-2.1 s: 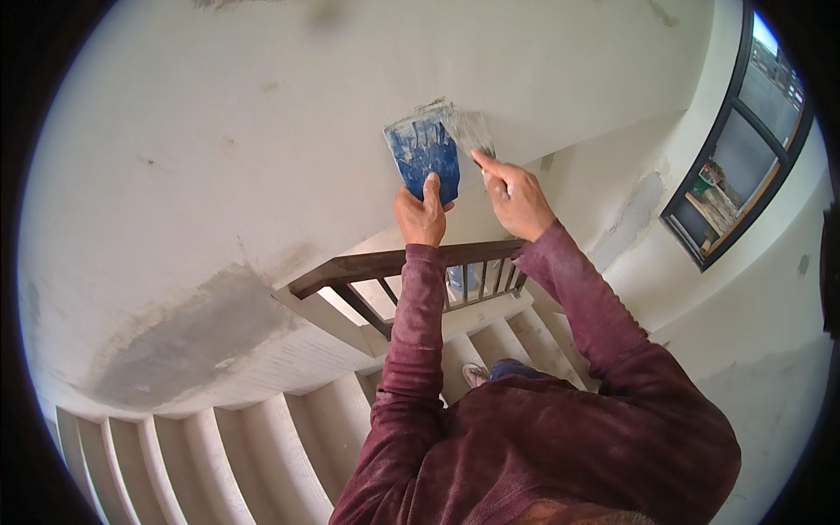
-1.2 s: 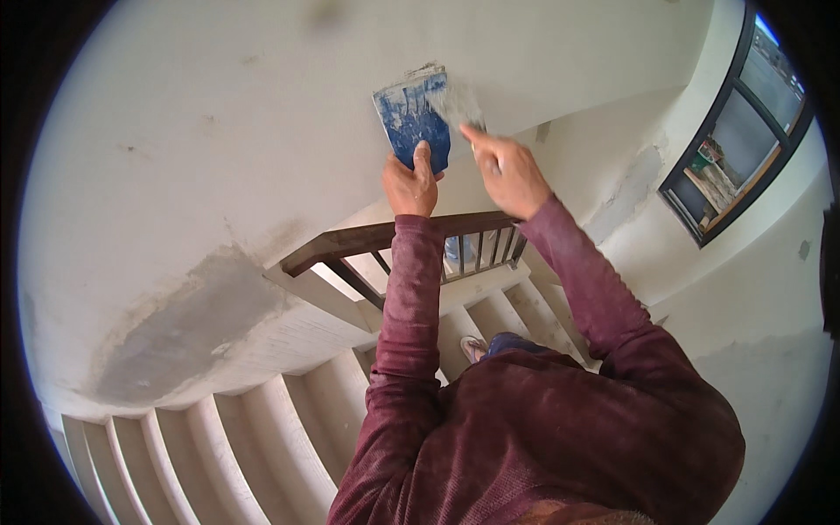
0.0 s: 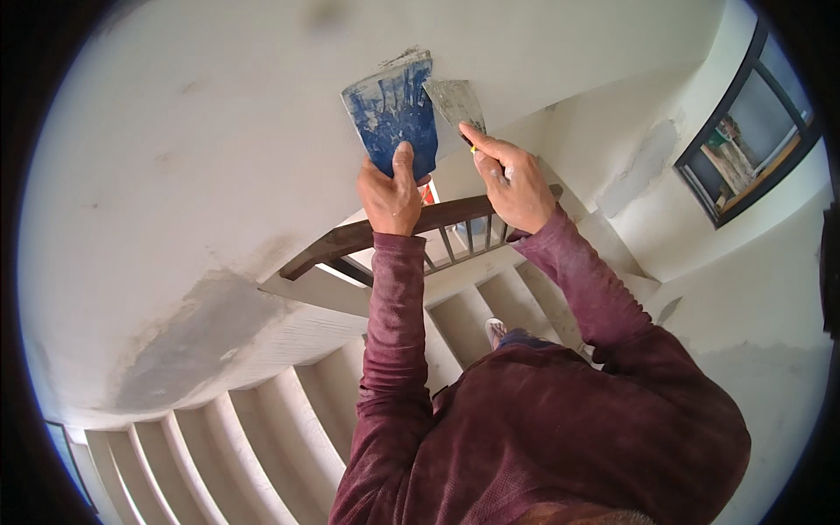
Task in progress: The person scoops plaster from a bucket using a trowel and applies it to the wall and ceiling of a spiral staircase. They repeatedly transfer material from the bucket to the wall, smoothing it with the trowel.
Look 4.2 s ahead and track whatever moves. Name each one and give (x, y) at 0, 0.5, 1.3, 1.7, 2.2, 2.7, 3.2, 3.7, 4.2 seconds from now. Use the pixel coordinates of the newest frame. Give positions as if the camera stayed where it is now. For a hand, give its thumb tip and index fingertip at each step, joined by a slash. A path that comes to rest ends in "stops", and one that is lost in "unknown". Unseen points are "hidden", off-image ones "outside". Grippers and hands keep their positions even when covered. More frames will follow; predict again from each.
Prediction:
metal putty knife with yellow-black handle: (459, 113) (463, 131) (464, 132) (461, 117) (461, 126) (434, 133) (427, 127) (415, 111) (415, 112)
right hand: (487, 167)/(469, 138) (489, 183)/(471, 143) (480, 177)/(469, 146) (469, 174)/(463, 136) (475, 179)/(467, 143) (456, 181)/(441, 143) (456, 187)/(432, 140) (447, 179)/(422, 136) (450, 184)/(424, 140)

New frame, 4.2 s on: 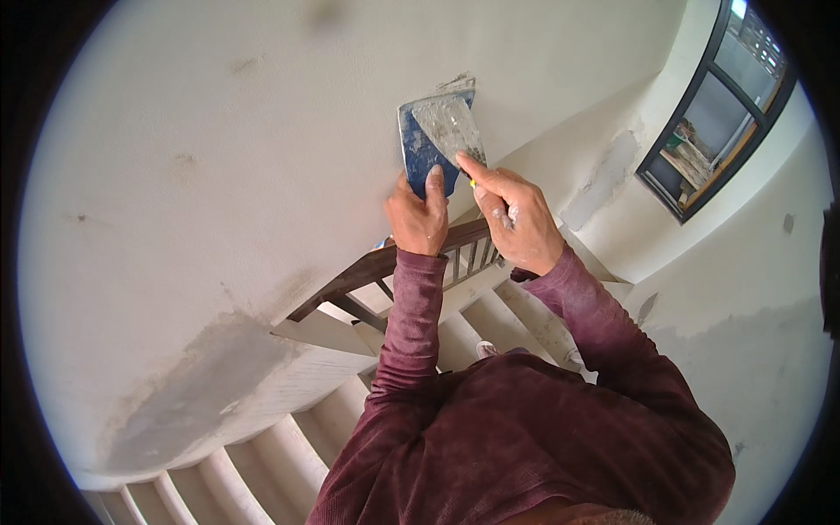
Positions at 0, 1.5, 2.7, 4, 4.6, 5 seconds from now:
blue plastic scraper: (427, 144) (432, 160) (432, 267) (432, 135) (430, 139) (431, 142)
metal putty knife with yellow-black handle: (454, 135) (478, 144) (539, 158) (468, 162) (478, 151) (479, 158)
left hand: (436, 170)/(433, 176) (439, 190)/(437, 200) (428, 293)/(432, 252) (435, 169)/(435, 170) (437, 169)/(433, 163) (435, 170)/(430, 163)
right hand: (488, 207)/(465, 163) (502, 202)/(484, 167) (547, 228)/(541, 173) (487, 218)/(477, 182) (494, 207)/(485, 172) (495, 215)/(489, 178)

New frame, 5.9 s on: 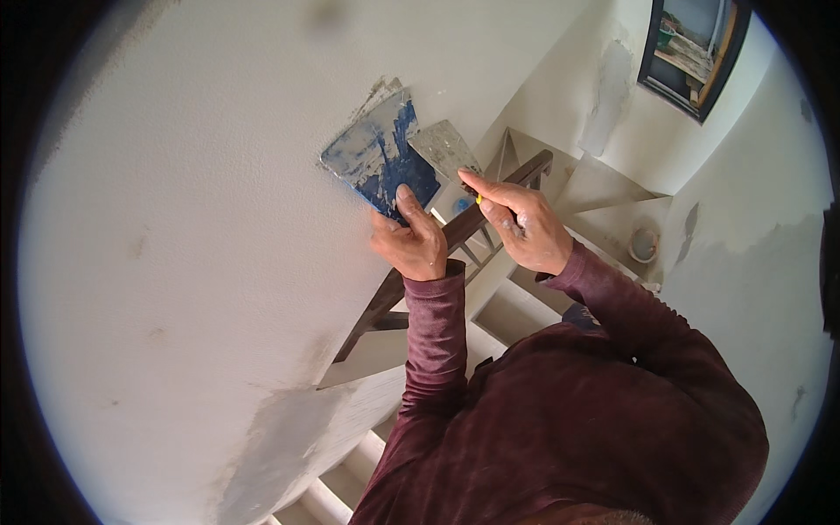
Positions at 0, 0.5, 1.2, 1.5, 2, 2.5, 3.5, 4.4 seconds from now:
blue plastic scraper: (381, 155) (380, 156) (384, 150) (383, 150) (387, 148) (383, 143) (405, 127) (392, 152)
metal putty knife with yellow-black handle: (449, 155) (450, 131) (441, 156) (438, 142) (434, 182) (417, 174) (413, 167) (420, 149)
left hand: (402, 188)/(398, 181) (399, 189)/(398, 185) (406, 181)/(400, 173) (404, 179)/(399, 172) (406, 181)/(404, 178) (410, 189)/(405, 178) (423, 187)/(412, 168) (411, 180)/(409, 174)
right hand: (484, 209)/(465, 179) (495, 203)/(462, 155) (496, 217)/(460, 170) (492, 209)/(455, 163) (490, 224)/(447, 182) (481, 223)/(434, 182) (482, 226)/(434, 186) (484, 215)/(438, 172)

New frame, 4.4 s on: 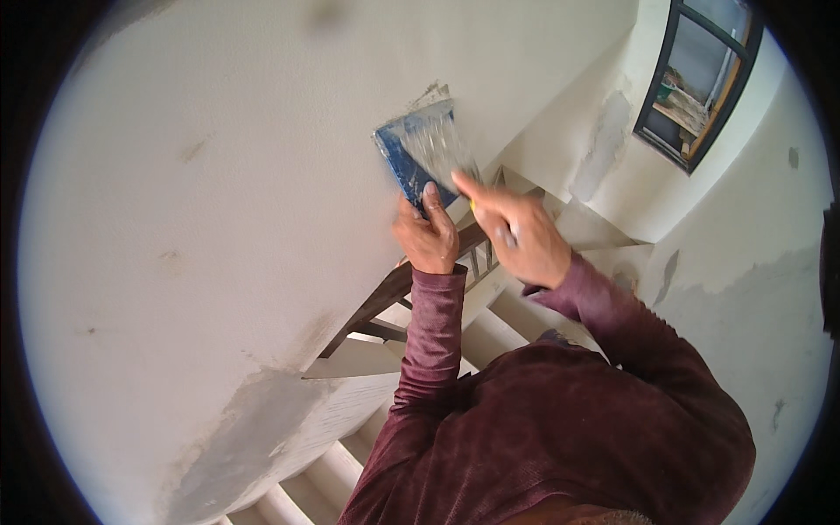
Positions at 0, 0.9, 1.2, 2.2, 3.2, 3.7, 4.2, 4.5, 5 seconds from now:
blue plastic scraper: (413, 156) (411, 154) (410, 153) (411, 156) (486, 241) (495, 271) (514, 292) (513, 305) (498, 316)
metal putty knife with yellow-black handle: (444, 155) (451, 152) (464, 132) (463, 156) (541, 243) (543, 300) (549, 309) (547, 305) (541, 290)
left hand: (427, 183)/(425, 179) (425, 184)/(423, 179) (423, 182)/(417, 175) (424, 187)/(419, 181) (522, 286)/(487, 248) (524, 311)/(504, 289) (540, 330)/(517, 301) (541, 335)/(521, 314) (526, 347)/(504, 329)
right hand: (491, 222)/(458, 177) (500, 214)/(471, 169) (493, 186)/(476, 150) (500, 211)/(476, 174) (586, 280)/(563, 255) (585, 312)/(560, 297) (596, 321)/(568, 312) (590, 325)/(564, 314) (580, 317)/(557, 305)

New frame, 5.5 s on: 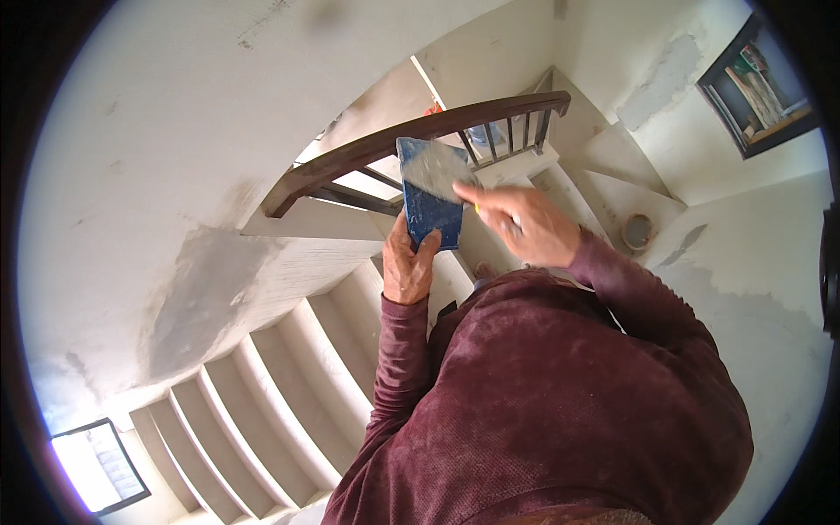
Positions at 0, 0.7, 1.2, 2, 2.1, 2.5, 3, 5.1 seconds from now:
blue plastic scraper: (432, 197) (373, 169) (385, 153) (407, 148) (385, 180) (388, 147) (392, 221) (361, 60)
metal putty knife with yellow-black handle: (441, 175) (397, 150) (508, 92) (400, 195) (450, 122) (371, 183) (484, 131) (355, 41)
left hand: (434, 235)/(428, 202) (361, 191)/(363, 163) (347, 206)/(351, 176) (360, 223)/(360, 203) (353, 229)/(352, 211) (343, 224)/(338, 211) (355, 226)/(354, 217) (347, 87)/(350, 79)
right hand: (487, 212)/(462, 186) (462, 187)/(427, 152) (544, 156)/(530, 117) (472, 219)/(438, 187) (499, 166)/(476, 128) (455, 211)/(427, 182) (527, 158)/(505, 137) (383, 124)/(358, 86)

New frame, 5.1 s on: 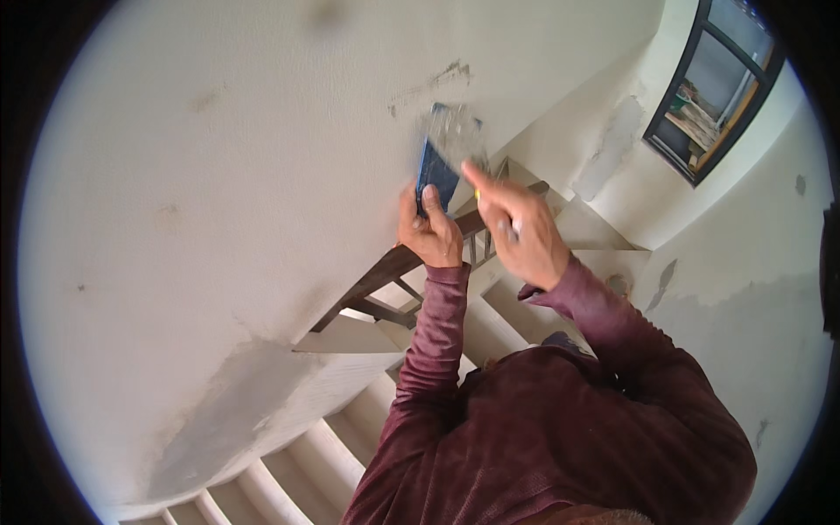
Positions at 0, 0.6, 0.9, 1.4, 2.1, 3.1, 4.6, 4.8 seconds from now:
blue plastic scraper: (441, 161) (431, 239) (464, 269) (447, 306) (516, 420) outside outside hidden
metal putty knife with yellow-black handle: (461, 142) (556, 225) (503, 182) (452, 321) (513, 262) (546, 317) (515, 246) (516, 195)
blue plastic scraper caked with plaster: (460, 490) (460, 490) (460, 490) (460, 490) (460, 490) (460, 490) (364, 271) (394, 136)
left hand: (426, 189)/(424, 181) (454, 240)/(475, 231) (470, 268)/(490, 266) (467, 313)/(485, 310) (499, 425)/(505, 421) (466, 521)/(469, 523) (408, 312)/(388, 288) (421, 195)/(409, 184)
right hand: (485, 227)/(466, 188) (595, 266)/(576, 230) (545, 242)/(525, 210) (510, 315)/(477, 302) (538, 256)/(519, 255) (563, 313)/(552, 307) (566, 299)/(543, 270) (562, 253)/(544, 219)

